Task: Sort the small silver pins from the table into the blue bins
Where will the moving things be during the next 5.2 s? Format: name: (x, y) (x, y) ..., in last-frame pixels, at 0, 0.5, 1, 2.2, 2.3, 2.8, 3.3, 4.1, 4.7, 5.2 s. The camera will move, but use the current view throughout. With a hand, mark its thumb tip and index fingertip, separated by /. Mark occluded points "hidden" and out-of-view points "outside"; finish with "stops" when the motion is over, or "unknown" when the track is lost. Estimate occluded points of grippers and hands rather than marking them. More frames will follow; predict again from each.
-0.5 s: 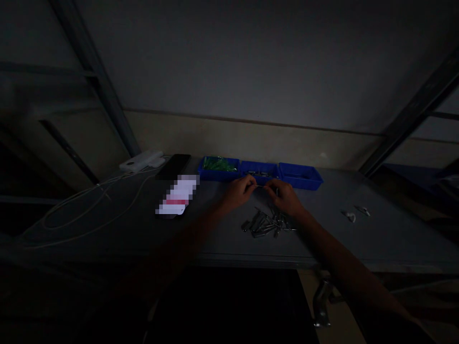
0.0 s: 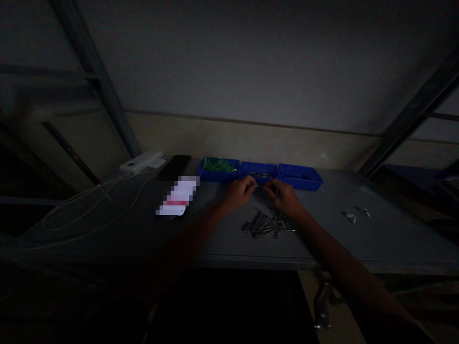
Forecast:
thin silver pin: hidden hidden hidden hidden hidden (260, 199) (259, 195) (257, 188) stops
left hand: (256, 186)/(256, 187) (256, 186)/(256, 187) (256, 186)/(256, 187) (259, 213)/(259, 211) (258, 211)/(259, 210) (257, 201)/(259, 202) (257, 197)/(258, 197) (254, 189)/(255, 190) stops
right hand: (265, 189)/(264, 190) (265, 188)/(264, 188) (264, 188)/(264, 188) (305, 174)/(305, 175) (304, 175)/(305, 176) (301, 174)/(301, 175) (292, 173)/(294, 173) (268, 186)/(272, 180) (268, 186)/(273, 172) (263, 193)/(262, 191)

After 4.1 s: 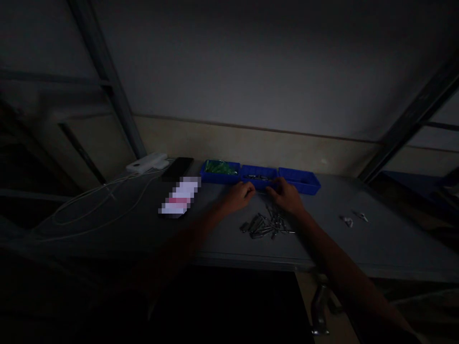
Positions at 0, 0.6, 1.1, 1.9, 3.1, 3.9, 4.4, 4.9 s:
right hand: (268, 189)/(272, 184) (268, 189)/(273, 176) (262, 196)/(261, 194) (263, 193)/(263, 191) (266, 192)/(264, 192) (264, 191)/(263, 191) (265, 199)/(265, 195) (266, 197)/(265, 196)

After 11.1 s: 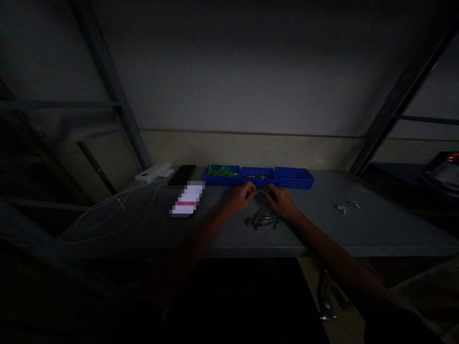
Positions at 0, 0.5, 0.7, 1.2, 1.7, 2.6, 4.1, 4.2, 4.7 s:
thin silver pin: (260, 190) (260, 191) (260, 190) (259, 190) (259, 190) (259, 190) (282, 182) hidden hidden
left hand: (256, 193)/(256, 192) (256, 193)/(256, 193) (257, 192)/(256, 193) (255, 191)/(256, 191) (254, 190)/(255, 191) (255, 190)/(255, 193) (256, 192)/(257, 194) (258, 198)/(259, 199) (258, 208)/(261, 211)
right hand: (263, 193)/(262, 193) (263, 194)/(262, 192) (262, 194)/(262, 192) (263, 193)/(262, 192) (263, 193)/(262, 192) (263, 193)/(262, 192) (281, 180)/(281, 180) (292, 175)/(299, 173) (279, 184)/(281, 184)

